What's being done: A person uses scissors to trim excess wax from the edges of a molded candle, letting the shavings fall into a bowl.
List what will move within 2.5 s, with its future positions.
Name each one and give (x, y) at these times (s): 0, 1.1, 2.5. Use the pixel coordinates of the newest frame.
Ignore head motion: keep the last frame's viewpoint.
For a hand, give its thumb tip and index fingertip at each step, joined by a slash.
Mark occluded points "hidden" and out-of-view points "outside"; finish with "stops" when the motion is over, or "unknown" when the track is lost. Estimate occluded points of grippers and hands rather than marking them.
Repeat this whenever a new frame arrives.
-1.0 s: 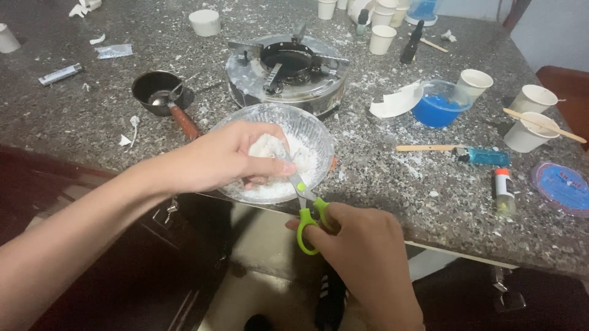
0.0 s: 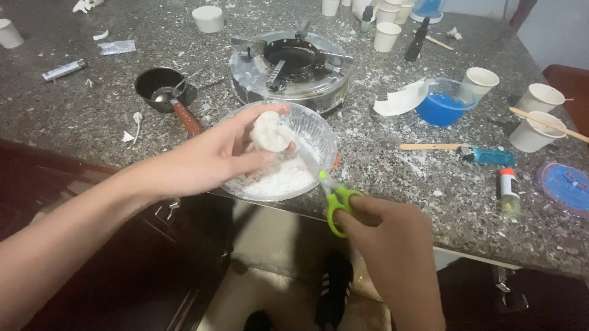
green-handled scissors: (327, 182) (309, 184) (297, 185)
white molded candle with wick: (271, 131) (268, 133) (264, 122)
left hand: (277, 162)/(293, 110) (272, 160)/(282, 126) (260, 133)/(287, 104)
right hand: (337, 215)/(344, 211) (298, 216)/(344, 236) (281, 218)/(315, 242)

